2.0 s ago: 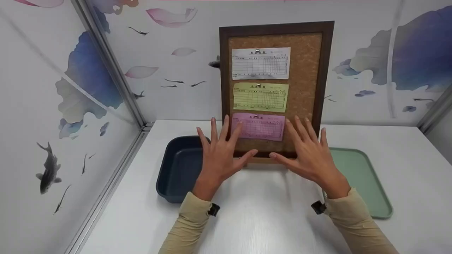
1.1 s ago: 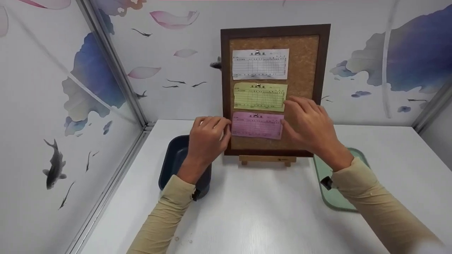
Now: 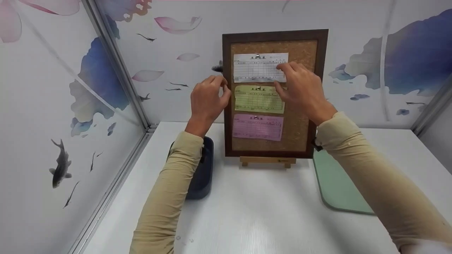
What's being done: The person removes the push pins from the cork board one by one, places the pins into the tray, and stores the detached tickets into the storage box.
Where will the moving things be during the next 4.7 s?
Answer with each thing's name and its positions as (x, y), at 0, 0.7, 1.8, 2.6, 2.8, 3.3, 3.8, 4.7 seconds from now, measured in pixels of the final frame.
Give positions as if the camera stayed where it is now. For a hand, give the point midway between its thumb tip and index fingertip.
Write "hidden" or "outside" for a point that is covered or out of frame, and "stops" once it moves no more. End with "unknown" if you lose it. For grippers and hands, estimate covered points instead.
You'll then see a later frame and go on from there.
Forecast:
white paper ticket: (260, 68) (260, 68) (254, 68) (252, 68) stops
left hand: (229, 87) (231, 78) (239, 68) (238, 69) (238, 69) (238, 70) (239, 71) (240, 76)
right hand: (279, 78) (270, 71) (264, 64) (262, 61) stops

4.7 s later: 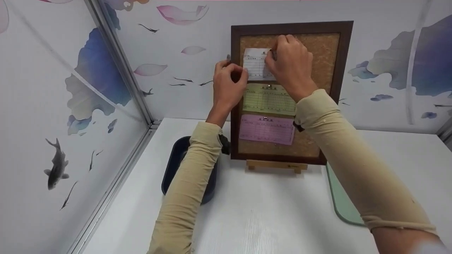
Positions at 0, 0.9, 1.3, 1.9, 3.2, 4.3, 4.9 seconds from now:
white paper ticket: (261, 65) (261, 64) (262, 64) (264, 65) (245, 85) (226, 101) (222, 109)
metal push pin: (272, 50) (268, 50) (269, 50) (273, 51) (297, 86) (350, 137) (357, 145)
left hand: (249, 73) (246, 74) (246, 73) (245, 73) (228, 97) (212, 118) (205, 120)
right hand: (276, 54) (273, 53) (274, 54) (278, 53) (302, 89) (353, 138) (360, 145)

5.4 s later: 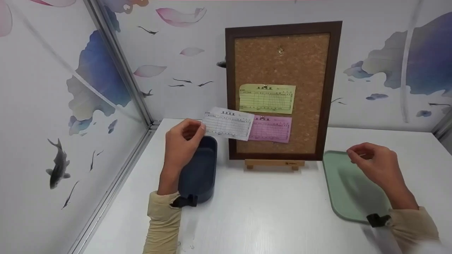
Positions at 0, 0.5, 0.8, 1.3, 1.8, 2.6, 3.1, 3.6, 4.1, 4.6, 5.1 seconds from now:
white paper ticket: (228, 124) (197, 151) (194, 157) (198, 170) (198, 171) (203, 179) (203, 179) (203, 179) (203, 179) hidden hidden
metal push pin: (348, 151) (346, 158) (344, 163) (345, 168) (343, 171) (343, 172) (343, 172) (343, 172) (343, 172) hidden hidden
left hand: (208, 127) (197, 128) (199, 136) (201, 147) (200, 148) (202, 146) (216, 140) (228, 125) (237, 108) (242, 97) (243, 95)
right hand: (350, 152) (346, 159) (344, 164) (345, 168) (347, 171) (349, 169) (343, 154) (332, 132) (313, 118) (296, 105) (278, 100)

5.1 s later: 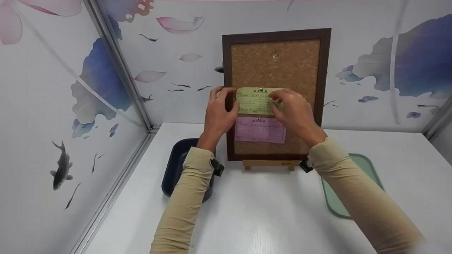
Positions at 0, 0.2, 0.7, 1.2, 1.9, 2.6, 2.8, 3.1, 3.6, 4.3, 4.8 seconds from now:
yellow-green paper ticket: (261, 101) (261, 101) (259, 102) (256, 102) (255, 102) (255, 102) (255, 102) (256, 102) (257, 102) (258, 102) (252, 101)
metal push pin: (261, 90) (261, 90) (261, 89) (261, 90) (261, 89) (261, 89) (261, 89) (262, 89) (263, 89) (271, 90) (280, 94)
left hand: (240, 98) (242, 99) (241, 101) (241, 102) (241, 101) (241, 101) (241, 101) (241, 101) (241, 101) (238, 103) (231, 105)
right hand: (273, 102) (271, 100) (268, 94) (265, 94) (264, 92) (264, 92) (264, 92) (265, 92) (267, 92) (273, 93) (282, 96)

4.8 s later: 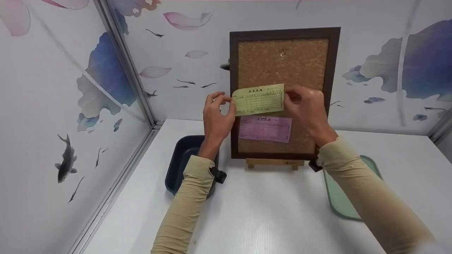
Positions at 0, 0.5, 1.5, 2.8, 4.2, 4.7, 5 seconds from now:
yellow-green paper ticket: (258, 99) (248, 107) (242, 131) (214, 138) (198, 169) (202, 172) (202, 172)
metal push pin: (286, 92) (300, 100) (340, 142) (347, 168) stops
left hand: (237, 103) (229, 111) (222, 133) (193, 130) (200, 150) (205, 149) (204, 150)
right hand: (288, 95) (302, 103) (343, 143) (347, 168) stops

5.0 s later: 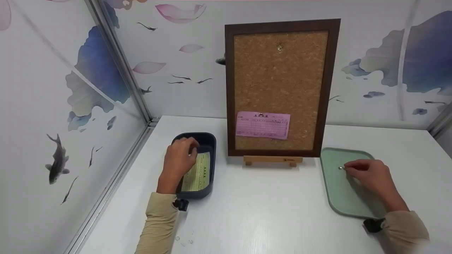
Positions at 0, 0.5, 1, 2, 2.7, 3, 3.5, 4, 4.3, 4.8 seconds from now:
left hand: (201, 148) (206, 149) (209, 147) (229, 137) (241, 123) stops
right hand: (347, 168) (347, 168) (345, 163) (296, 155) (276, 132) (271, 124) (268, 121) (266, 119) stops

